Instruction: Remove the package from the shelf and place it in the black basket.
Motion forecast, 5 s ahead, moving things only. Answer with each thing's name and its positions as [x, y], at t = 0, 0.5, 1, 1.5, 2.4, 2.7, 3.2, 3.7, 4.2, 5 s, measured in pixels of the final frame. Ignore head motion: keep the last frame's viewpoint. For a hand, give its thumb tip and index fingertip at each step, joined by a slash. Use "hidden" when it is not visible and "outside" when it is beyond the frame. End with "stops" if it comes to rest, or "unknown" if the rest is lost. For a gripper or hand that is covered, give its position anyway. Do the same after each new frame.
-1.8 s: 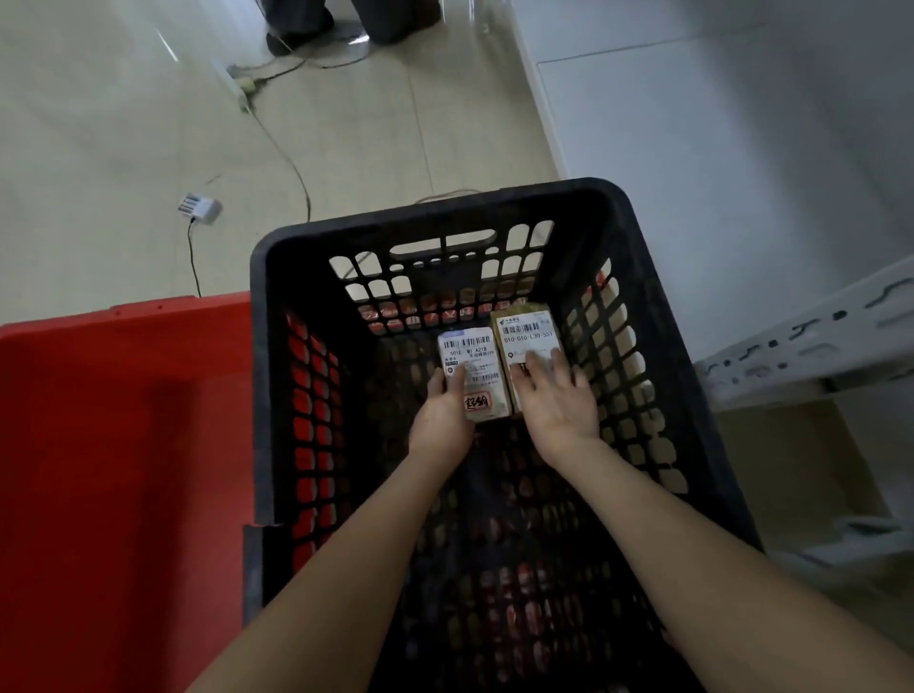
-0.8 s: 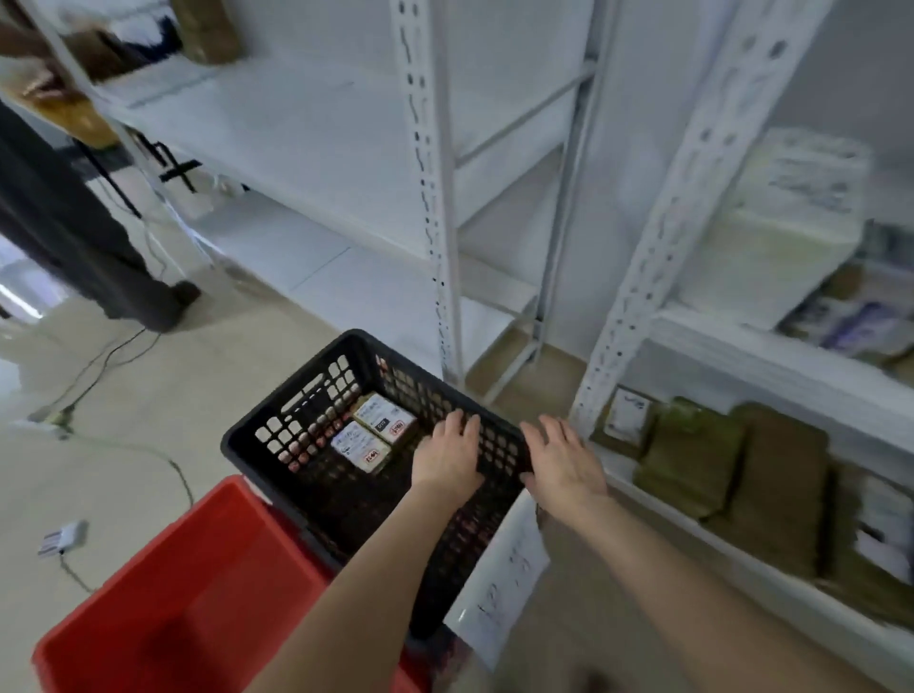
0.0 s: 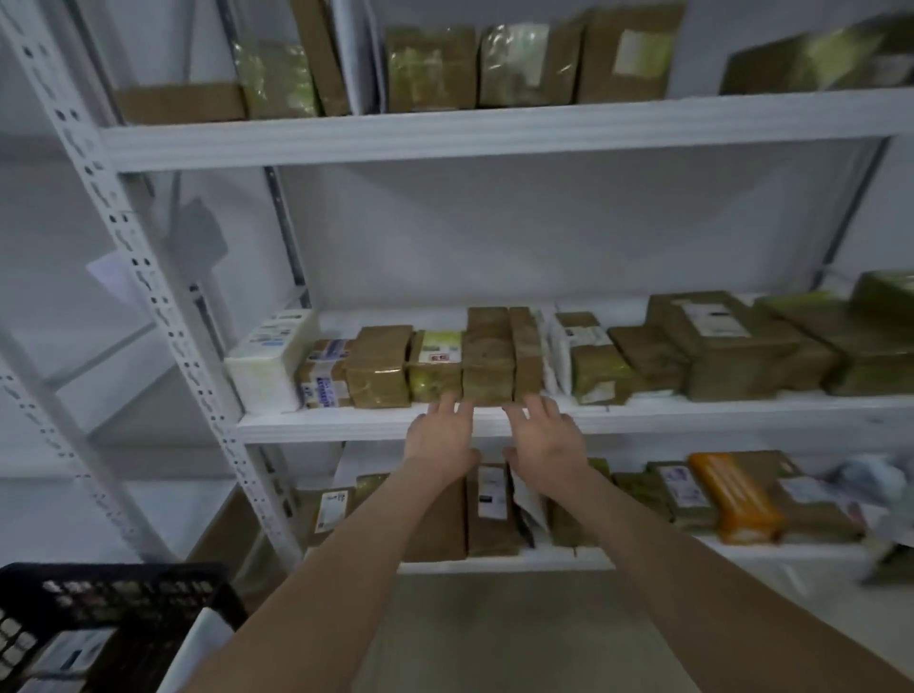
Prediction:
brown cardboard box with blue-marked shipping label: [628, 54] [628, 54] [628, 54] [641, 48] [753, 5] [758, 46] [773, 167] [750, 254] [752, 265] [738, 285]
left hand: [478, 449]/[470, 395] [634, 266]/[638, 212] [605, 29]/outside [615, 2]/outside outside/[674, 17] [708, 58]/[702, 46] [771, 85]/[733, 155] [729, 244]/[700, 229] [772, 268]/[720, 299] [742, 286]/[711, 272]
right hand: [503, 442]/[505, 400] [656, 263]/[667, 209] [676, 74]/[726, 12] [673, 47]/outside [792, 11]/[785, 7] [813, 53]/[801, 48] [822, 192]/[807, 177] [817, 234]/[798, 230] [786, 267]/[784, 269] [781, 299]/[781, 299]

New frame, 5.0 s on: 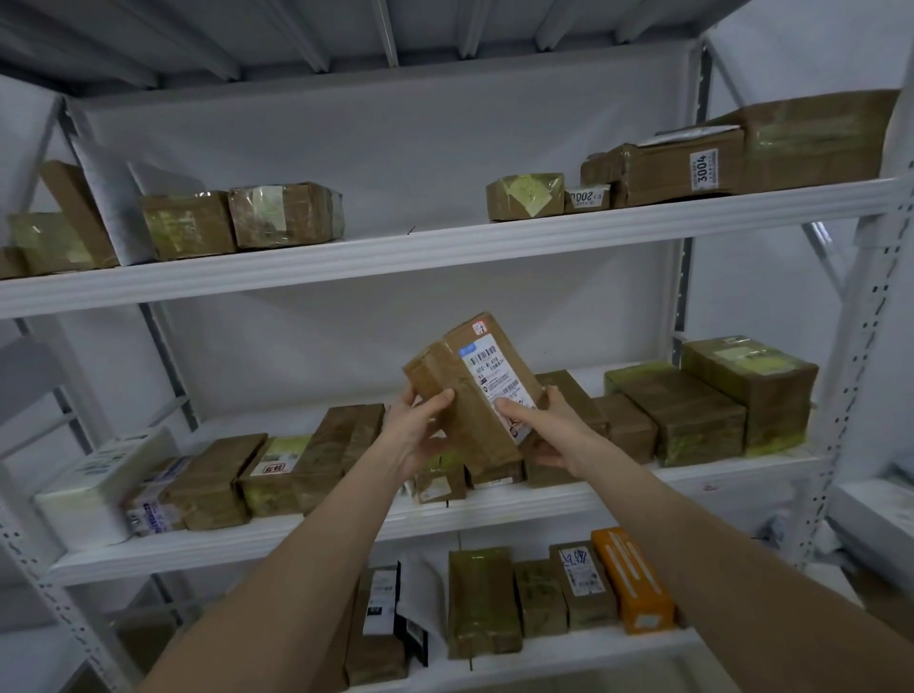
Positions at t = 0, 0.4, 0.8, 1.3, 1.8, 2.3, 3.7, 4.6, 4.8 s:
brown cardboard box with blue-marked shipping label: [476, 389] [493, 410] [491, 418] [430, 467] [225, 561] outside outside outside outside
left hand: [461, 393]/[446, 380] [473, 400]/[455, 387] [469, 441]/[451, 394] [405, 493]/[392, 446] [195, 610]/[191, 556] outside outside outside outside
right hand: [491, 404]/[521, 397] [499, 424]/[518, 411] [503, 438]/[521, 407] [446, 484]/[466, 443] [247, 576]/[272, 521] outside outside outside outside

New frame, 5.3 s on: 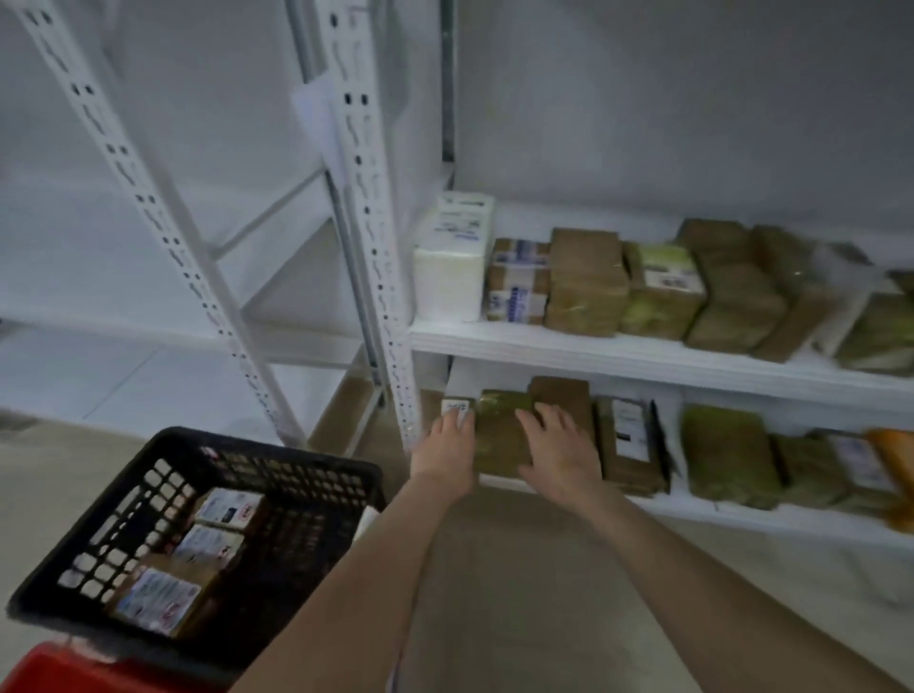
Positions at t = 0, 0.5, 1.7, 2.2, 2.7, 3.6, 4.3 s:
left hand: [467, 468]/[468, 406] outside outside outside outside outside outside
right hand: [514, 461]/[518, 403] outside outside outside outside outside outside

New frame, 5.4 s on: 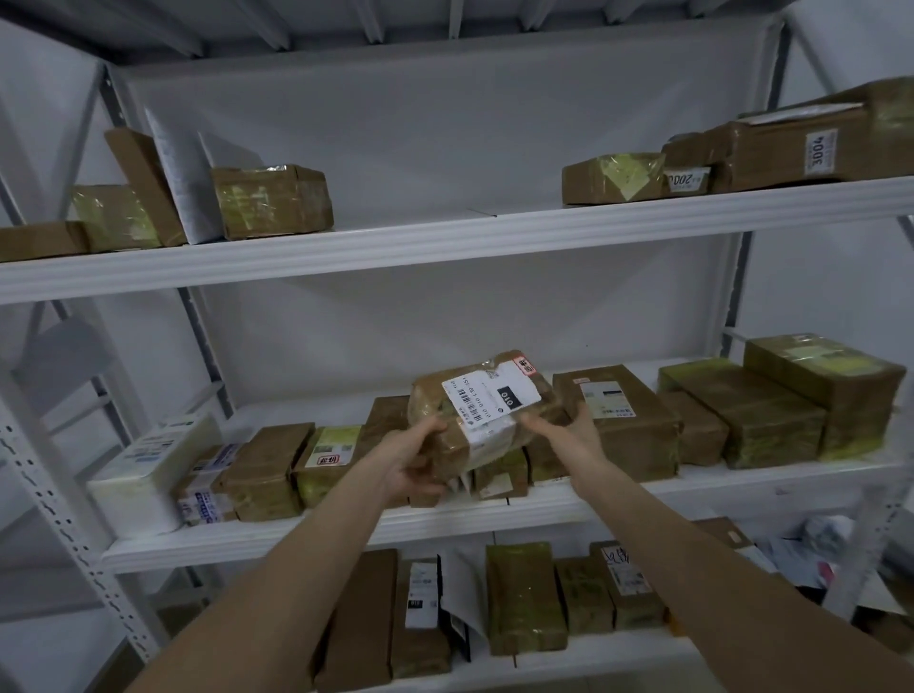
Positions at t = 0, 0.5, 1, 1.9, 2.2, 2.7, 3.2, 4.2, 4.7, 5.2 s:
tape-wrapped brown box with large white label: [483, 412] [474, 409] [484, 424] [332, 561] [171, 662] outside outside outside outside outside
left hand: [457, 428]/[445, 436] [470, 411]/[452, 400] [463, 441]/[445, 404] [302, 600]/[278, 558] outside/[101, 681] outside outside outside outside [112, 619]/[132, 557]
right hand: [519, 417]/[568, 402] [510, 447]/[534, 424] [517, 453]/[523, 422] [354, 569]/[362, 542] [175, 664]/[191, 630] outside outside outside outside [158, 599]/[171, 540]

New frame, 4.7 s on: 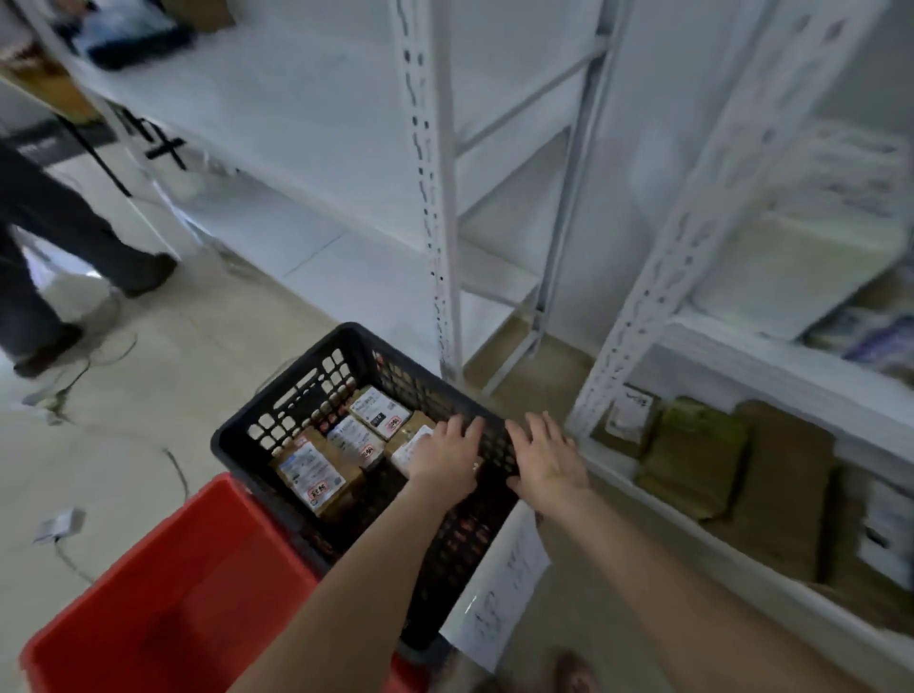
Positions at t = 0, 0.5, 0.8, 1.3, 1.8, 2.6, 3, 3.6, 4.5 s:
left hand: [472, 473]/[475, 411] [823, 497]/[874, 412] outside unknown
right hand: [506, 473]/[508, 415] outside outside unknown

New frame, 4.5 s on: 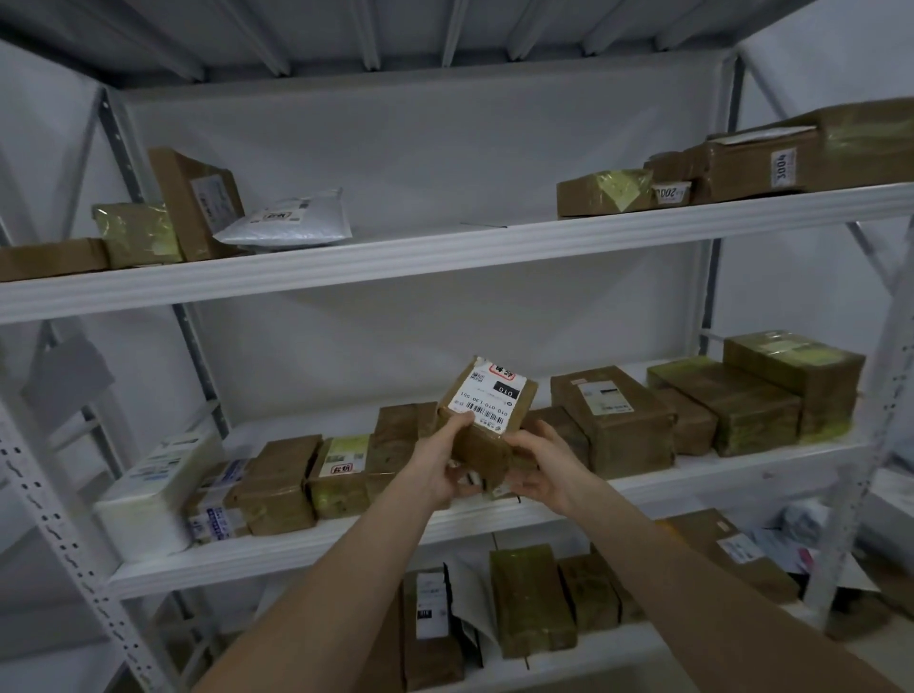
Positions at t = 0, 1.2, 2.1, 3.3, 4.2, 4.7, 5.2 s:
small brown box with yellowish tape: [486, 414] [489, 455] [369, 533] outside outside outside outside
left hand: [483, 419]/[471, 430] [474, 464]/[456, 434] [352, 560]/[325, 526] outside outside outside [93, 642]/[90, 583]
right hand: [497, 437]/[522, 421] [515, 467]/[520, 450] [383, 550]/[400, 513] outside outside outside [133, 608]/[139, 562]

